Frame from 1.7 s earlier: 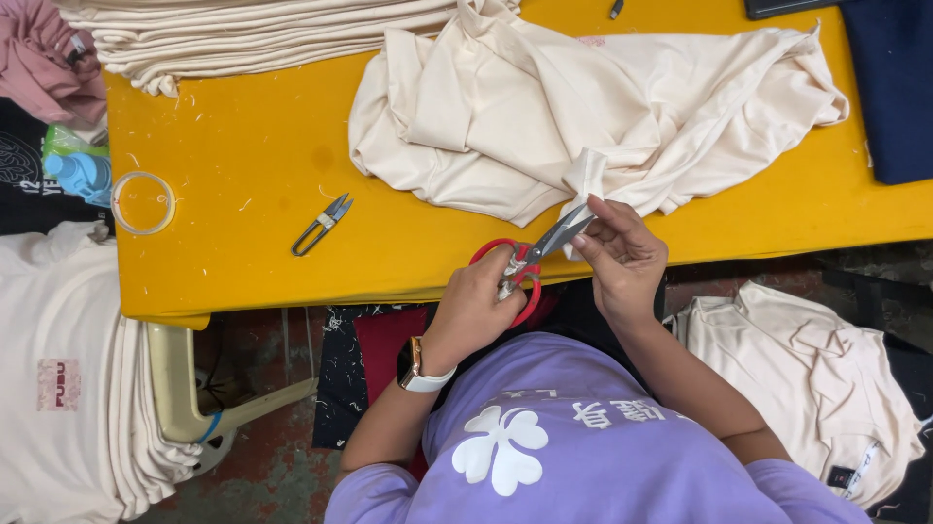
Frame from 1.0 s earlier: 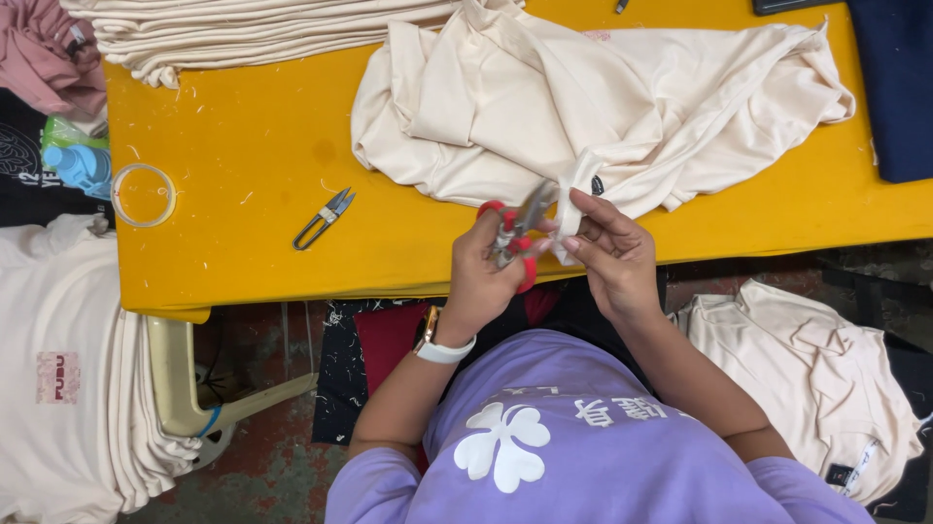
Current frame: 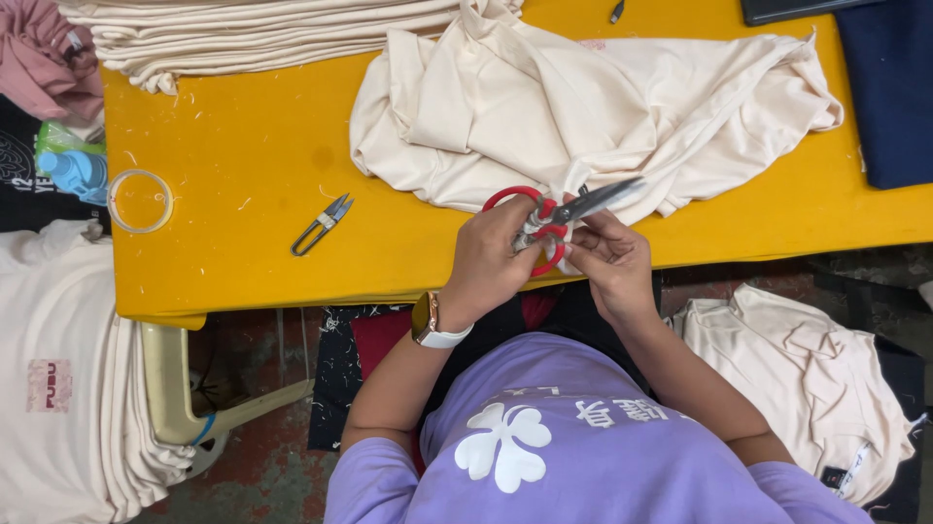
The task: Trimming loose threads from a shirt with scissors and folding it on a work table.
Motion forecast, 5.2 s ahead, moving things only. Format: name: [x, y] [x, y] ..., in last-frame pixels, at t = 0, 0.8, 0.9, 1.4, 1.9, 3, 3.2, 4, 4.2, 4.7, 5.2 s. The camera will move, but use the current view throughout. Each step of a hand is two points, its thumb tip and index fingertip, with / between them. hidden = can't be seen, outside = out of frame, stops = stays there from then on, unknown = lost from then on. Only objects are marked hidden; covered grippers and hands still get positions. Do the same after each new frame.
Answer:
red-handled scissors: [554, 220] [503, 249] [505, 249] [519, 241] [490, 266] [504, 297] [502, 297] [541, 262] [547, 259] [556, 257] [565, 253]
left hand: [545, 235]/[541, 215] [478, 277]/[485, 242] [476, 278]/[485, 245] [539, 258]/[520, 242] [513, 283]/[501, 273] [509, 321]/[502, 302] [506, 322]/[498, 304] [526, 301]/[525, 268] [533, 300]/[534, 265] [539, 300]/[543, 265] [551, 298]/[554, 261]
right hand: [561, 251]/[574, 204] [564, 248]/[581, 195] [564, 249]/[582, 198] [561, 278]/[557, 221] [589, 227]/[602, 170] [559, 231]/[581, 173] [568, 223]/[581, 173] [587, 235]/[629, 168] [586, 237]/[629, 173] stops

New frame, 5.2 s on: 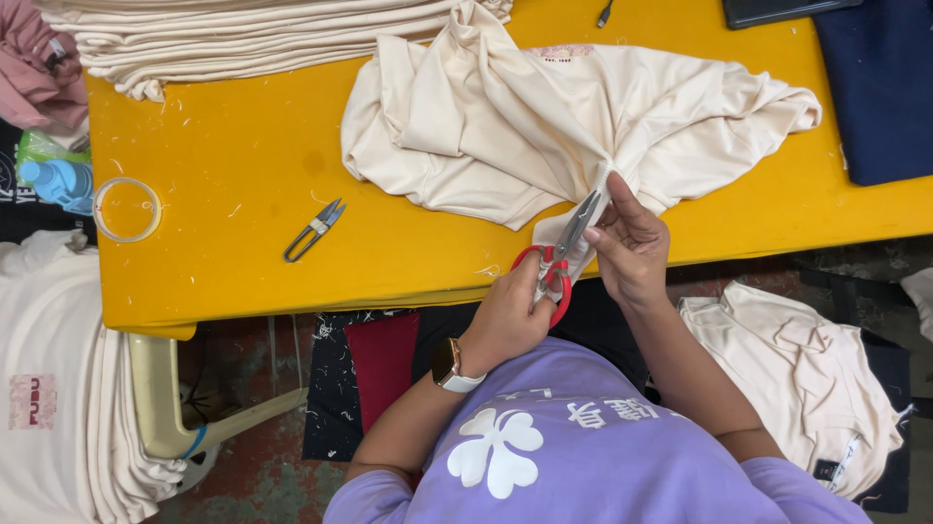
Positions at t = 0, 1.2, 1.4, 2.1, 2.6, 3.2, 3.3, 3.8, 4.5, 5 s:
red-handled scissors: [560, 255] [521, 242] [506, 258] [425, 272] [480, 240] [524, 257] [525, 265] [543, 266] [553, 264] [561, 256]
cream T-shirt: [569, 128] [568, 128] [567, 131] [550, 141] [567, 145] stops
left hand: [548, 300]/[550, 263] [555, 269]/[538, 250] [534, 281]/[520, 265] [459, 298]/[448, 280] [501, 262]/[487, 235] [550, 282]/[529, 260] [553, 292]/[531, 269] [534, 300]/[529, 268] [537, 302]/[540, 270] [544, 299]/[546, 263]
right hand: [585, 235]/[616, 179] [578, 219]/[579, 156] [570, 206]/[571, 141] [546, 136]/[552, 80] [587, 191]/[627, 123] [580, 203]/[595, 203] [583, 209]/[595, 193] [593, 235]/[622, 187] [596, 232]/[625, 185] [599, 229]/[624, 187]

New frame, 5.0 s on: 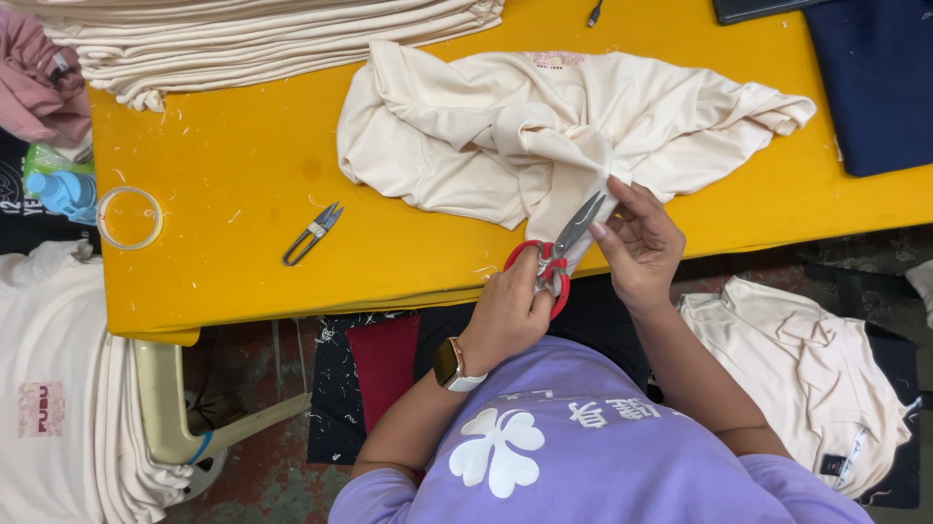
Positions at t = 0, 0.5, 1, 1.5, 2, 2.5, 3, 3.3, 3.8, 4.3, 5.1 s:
red-handled scissors: [557, 252] [560, 248] [560, 245] [511, 236] [485, 270] [506, 264] [520, 261] [522, 264] [531, 257] [540, 249] [531, 260]
left hand: [541, 294]/[542, 259] [547, 289]/[546, 252] [549, 285]/[549, 250] [544, 254]/[522, 231] [512, 298]/[497, 274] [507, 300]/[498, 270] [516, 296]/[512, 258] [510, 304]/[511, 269] [519, 299]/[520, 265] [533, 295]/[528, 259] [519, 303]/[521, 268]
right hand: [594, 224]/[617, 181] [592, 224]/[620, 175] [584, 228]/[616, 174] [581, 241]/[583, 172] [550, 216]/[571, 152] [549, 231]/[576, 165] [549, 232]/[582, 165] [561, 228]/[587, 176] [560, 230]/[586, 171] [560, 230]/[587, 171] [575, 215]/[573, 164]

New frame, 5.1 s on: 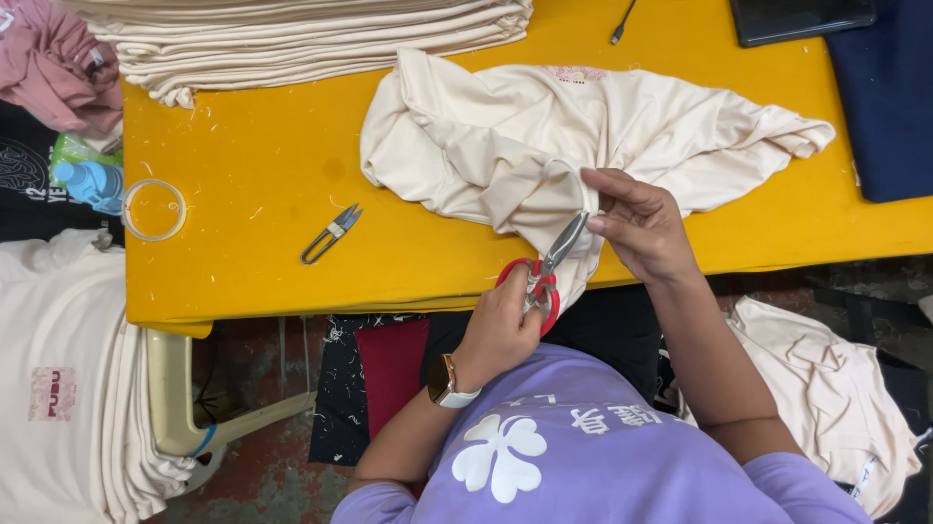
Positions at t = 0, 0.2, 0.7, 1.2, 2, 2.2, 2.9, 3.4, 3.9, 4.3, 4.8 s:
red-handled scissors: [545, 269] [544, 271] [556, 260] [557, 257] [541, 267] [550, 264] [550, 265] [542, 274] [558, 260] stops
left hand: [531, 311]/[535, 277] [531, 311]/[533, 277] [543, 303]/[541, 266] [546, 302]/[543, 264] [528, 310]/[529, 275] [535, 308]/[536, 272] [535, 305]/[539, 272] [524, 313]/[528, 283] [547, 302]/[544, 265] stops
right hand: [592, 227]/[592, 177] [586, 229]/[602, 164] [583, 236]/[619, 169] [580, 239]/[615, 172] [591, 233]/[629, 161] [592, 236]/[631, 165] [590, 236]/[630, 169] [588, 239]/[628, 174] [580, 245]/[614, 185] [578, 246]/[610, 189] [585, 238]/[614, 186]

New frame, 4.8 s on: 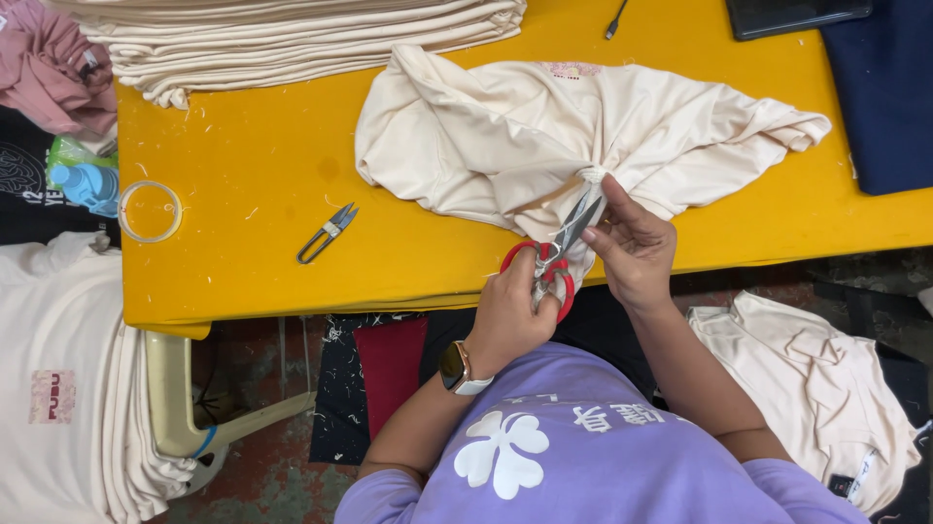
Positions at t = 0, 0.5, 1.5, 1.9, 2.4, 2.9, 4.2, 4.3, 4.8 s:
red-handled scissors: [557, 252] [558, 247] [558, 236] [516, 218] [306, 124] [363, 156] [464, 279] [457, 283] [442, 273]
cream T-shirt: [577, 146] [578, 146] [576, 146] [577, 149] [568, 158] [645, 96] [600, 126] stops
left hand: [547, 296]/[544, 257] [548, 293]/[549, 252] [550, 280]/[550, 235] [528, 252]/[516, 210] [341, 136]/[319, 118] [411, 186]/[403, 155] [480, 298]/[490, 280] [474, 306]/[485, 287] [473, 296]/[467, 276]
right hand: [581, 235]/[610, 182] [576, 236]/[606, 184] [572, 243]/[593, 200] [569, 232]/[592, 181] [530, 306]/[529, 275] outside [559, 219]/[578, 164] [558, 216]/[577, 163] [542, 235]/[561, 187]

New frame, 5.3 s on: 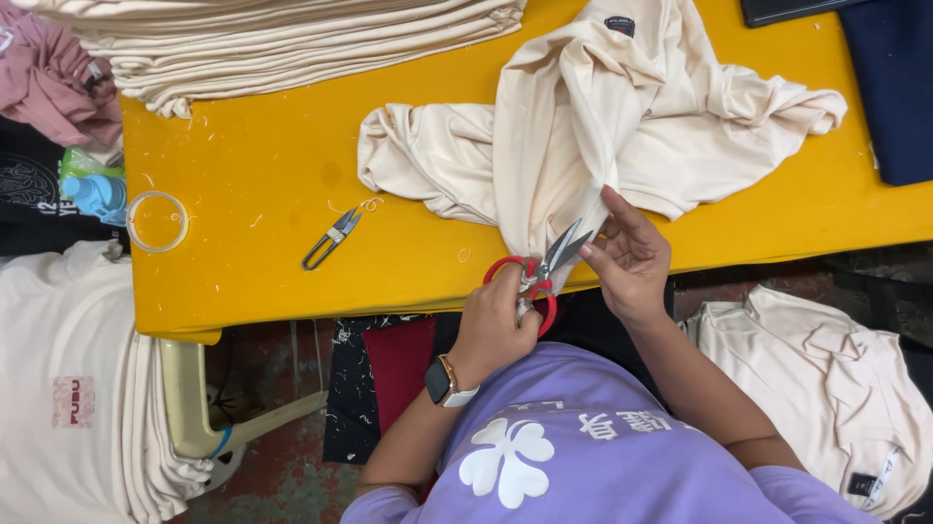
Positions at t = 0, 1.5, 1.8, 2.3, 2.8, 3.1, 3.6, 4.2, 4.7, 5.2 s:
red-handled scissors: [541, 272] [562, 267] [568, 261] [570, 259] [574, 260] [583, 252] [581, 253] [549, 235] [521, 261] [517, 265]
left hand: [532, 309]/[529, 282] [549, 308]/[550, 277] [554, 305]/[554, 269] [556, 303]/[555, 265] [554, 302]/[559, 266] [566, 297]/[565, 257] [564, 296]/[565, 256] [572, 266]/[558, 236] [544, 285]/[530, 265] [539, 286]/[525, 269]
right hand: [576, 250]/[609, 189] [599, 237]/[623, 193] [590, 243]/[620, 191] [603, 236]/[632, 184] [617, 225]/[636, 191] [605, 232]/[636, 180] [614, 225]/[643, 179] [594, 245]/[624, 185] [601, 204]/[595, 146] [566, 221]/[583, 169]

